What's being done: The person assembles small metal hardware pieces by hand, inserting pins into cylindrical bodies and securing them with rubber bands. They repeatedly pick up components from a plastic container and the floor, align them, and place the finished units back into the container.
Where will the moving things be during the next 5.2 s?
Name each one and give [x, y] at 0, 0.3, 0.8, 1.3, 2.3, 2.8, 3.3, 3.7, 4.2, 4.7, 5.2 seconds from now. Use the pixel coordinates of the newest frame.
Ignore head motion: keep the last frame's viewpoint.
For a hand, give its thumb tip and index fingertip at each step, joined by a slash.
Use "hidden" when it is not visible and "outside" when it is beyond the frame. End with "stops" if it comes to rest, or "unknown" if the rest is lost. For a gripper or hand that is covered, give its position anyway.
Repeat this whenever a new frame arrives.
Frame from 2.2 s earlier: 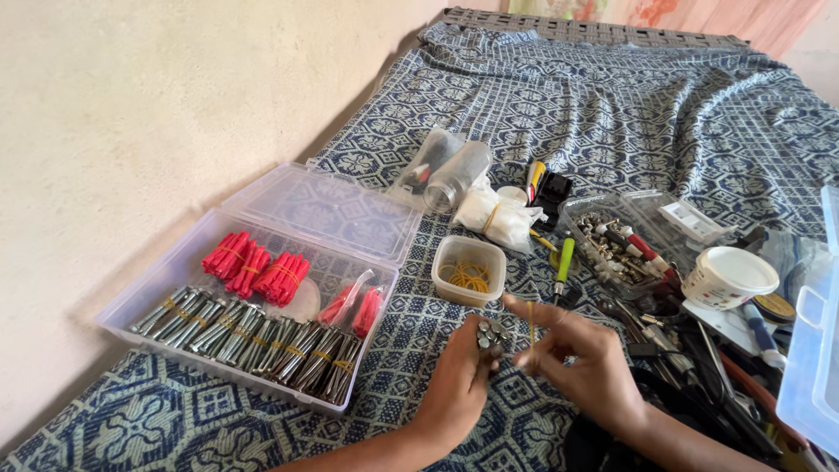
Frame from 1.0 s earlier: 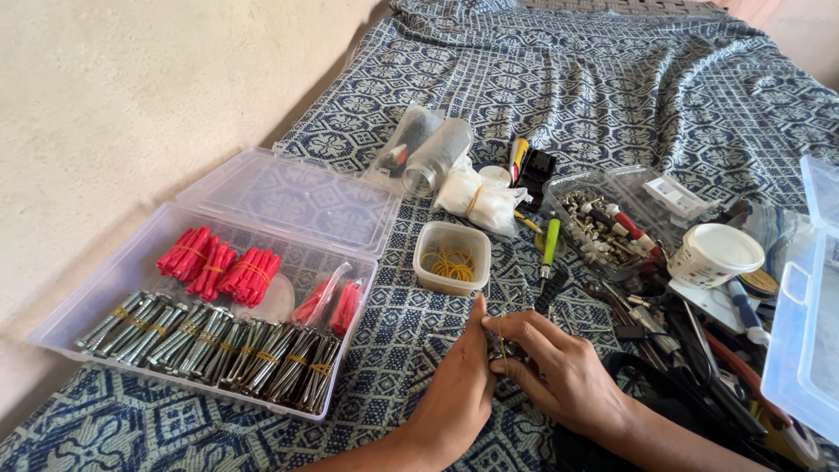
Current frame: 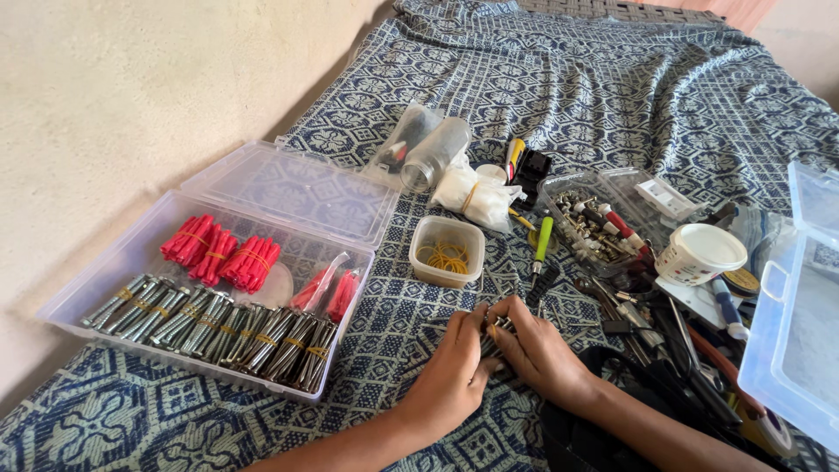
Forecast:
bundle of silver screws: [494, 336] [492, 336] [500, 340] [489, 325] [492, 342] [493, 350] [497, 355] [512, 349] [494, 353] [493, 337] [499, 372]
yellow rubber band: [490, 333] [486, 335] [490, 340] hidden hidden hidden hidden hidden hidden [502, 352] [525, 370]
left hand: [494, 365]/[483, 304] [487, 363]/[482, 337] [485, 372]/[483, 349] [483, 344]/[481, 330] [474, 337]/[474, 322] [446, 369]/[457, 342] [464, 369]/[464, 347] [478, 362]/[473, 346] [462, 351]/[457, 346] [494, 364]/[513, 350] [479, 348]/[478, 335]
right hand: [493, 330]/[494, 319] [490, 333]/[492, 320] [491, 341]/[497, 325] [492, 349]/[496, 312] [512, 336]/[490, 367] [483, 367]/[483, 356] [490, 377]/[480, 344] [490, 362]/[485, 354] [481, 369]/[487, 334] [512, 364]/[516, 365] [511, 341]/[479, 363]

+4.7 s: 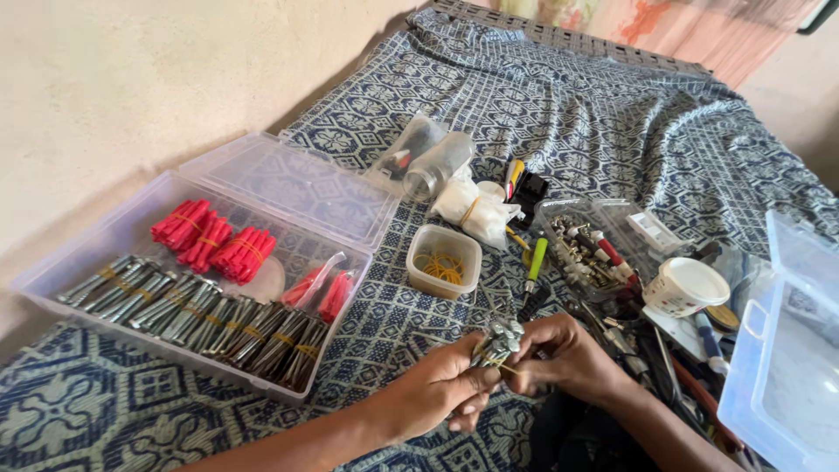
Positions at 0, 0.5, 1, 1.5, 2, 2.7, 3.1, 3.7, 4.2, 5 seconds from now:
bundle of silver screws: [496, 344] [501, 379] [488, 345] [489, 350] [486, 365] [482, 389] [469, 371] [450, 346] [269, 286] [237, 310]
yellow rubber band: [502, 359] [525, 379] [501, 363] [479, 348] hidden hidden hidden [453, 351] [244, 284] hidden
left hand: [496, 370]/[515, 358] [485, 353]/[485, 339] [457, 354]/[470, 306] [441, 369]/[451, 338] [458, 390]/[463, 366] [483, 430]/[470, 395] [446, 399]/[445, 376] [439, 397]/[395, 372] [180, 211]/[177, 222] [191, 230]/[194, 237]
right hand: [512, 372]/[514, 374] [513, 349]/[478, 369] [497, 334]/[477, 344] [476, 363]/[472, 342] [490, 350]/[480, 356] [490, 369]/[491, 374] [489, 349]/[475, 359] [471, 303]/[453, 328] [246, 251]/[252, 267] [219, 306]/[229, 283]

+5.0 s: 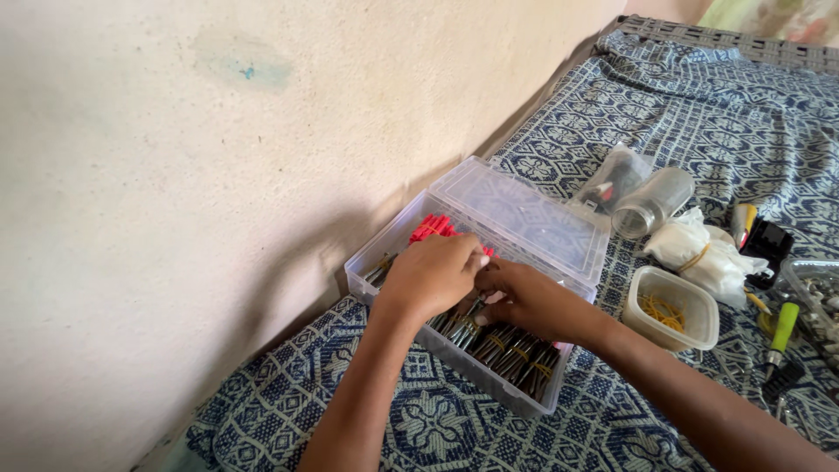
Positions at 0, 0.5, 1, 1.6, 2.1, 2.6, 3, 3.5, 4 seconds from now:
left hand: [477, 257]/[470, 261] [530, 268]/[518, 268] [741, 422]/[759, 407] outside outside [838, 422]/[834, 413] outside/[824, 426] [836, 447]/[835, 411] [695, 383]/[707, 371]
right hand: [478, 320]/[483, 301] [529, 311]/[525, 296] outside outside outside outside outside outside outside/[830, 420]

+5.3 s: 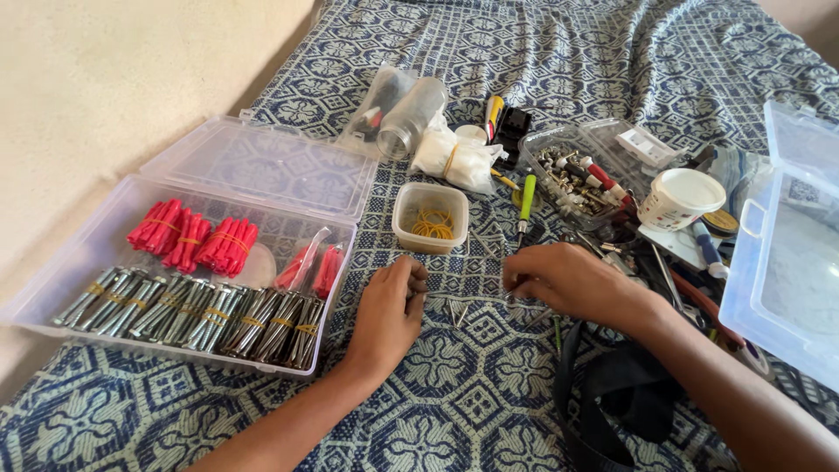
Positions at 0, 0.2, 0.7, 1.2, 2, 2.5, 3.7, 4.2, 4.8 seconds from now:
long metal screw: hidden hidden [509, 256] [461, 287] [452, 294] [457, 287] [422, 281] hidden hidden
left hand: [419, 297]/[419, 279] [417, 291]/[417, 276] [433, 288]/[423, 280] [442, 296]/[431, 288] [448, 306]/[449, 296] [444, 298]/[445, 293] [428, 285]/[422, 287] [431, 291]/[423, 294] [429, 301]/[423, 301]
right hand: [518, 295]/[507, 287] [509, 269]/[493, 263] [518, 253]/[515, 243] [478, 290]/[466, 275] [474, 294]/[467, 283] [469, 292]/[464, 274] [455, 331]/[454, 314] [477, 239]/[474, 226] [489, 268]/[489, 251]

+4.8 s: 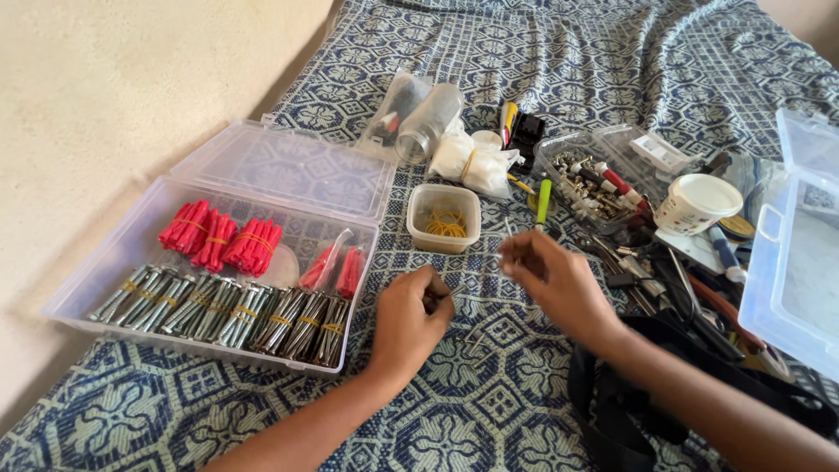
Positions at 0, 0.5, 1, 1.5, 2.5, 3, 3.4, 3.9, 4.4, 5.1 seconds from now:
bundle of dark screws: [304, 325] [304, 325] [304, 325] [304, 325] [304, 325] [277, 321] [383, 245] [412, 245] [411, 250] [408, 257]
long metal screw: hidden hidden hidden hidden [228, 283] [234, 198] [319, 201] [391, 240] [392, 249] hidden
left hand: [448, 299]/[443, 299] [451, 305]/[446, 300] [460, 303]/[459, 289] [418, 269]/[418, 226] [214, 290]/[214, 274] [220, 215]/[220, 203] [303, 212]/[306, 195] [371, 260]/[376, 248] [370, 262]/[376, 258] [382, 267]/[374, 260]
right hand: [507, 267]/[506, 250] [499, 338]/[494, 329] [508, 258]/[511, 237] [490, 241]/[485, 220] [273, 305]/[246, 295] [269, 311]/[251, 299] [380, 248]/[368, 234] [415, 254]/[405, 230] [414, 257]/[404, 235] [421, 267]/[401, 240]

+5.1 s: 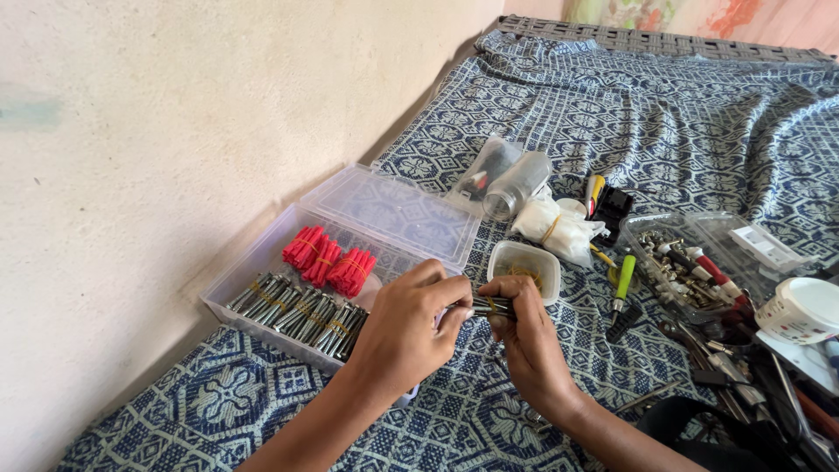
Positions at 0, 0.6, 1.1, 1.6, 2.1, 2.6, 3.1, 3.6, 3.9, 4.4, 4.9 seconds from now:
bundle of dark screws: [488, 307] [486, 299] [485, 316] [473, 312] [484, 332] [496, 352] [441, 329] [392, 308] [339, 323] [355, 335] [372, 342]
left hand: [469, 313]/[463, 306] [475, 314]/[471, 275] [476, 299]/[478, 263] [456, 277]/[447, 291] [481, 301]/[467, 310] [488, 317]/[473, 329] [503, 328]/[484, 339] [327, 185]/[342, 197] [326, 183]/[345, 197] [359, 201]/[370, 220] [493, 318]/[485, 320]
right hand: [501, 319]/[487, 291] [500, 309]/[490, 285] [495, 331]/[479, 299] [500, 325]/[489, 292] [509, 317]/[494, 325] [533, 304]/[502, 335] [520, 305]/[496, 336] [411, 281]/[407, 294] [352, 309]/[355, 312] [375, 308]/[371, 299] [503, 319]/[498, 310]

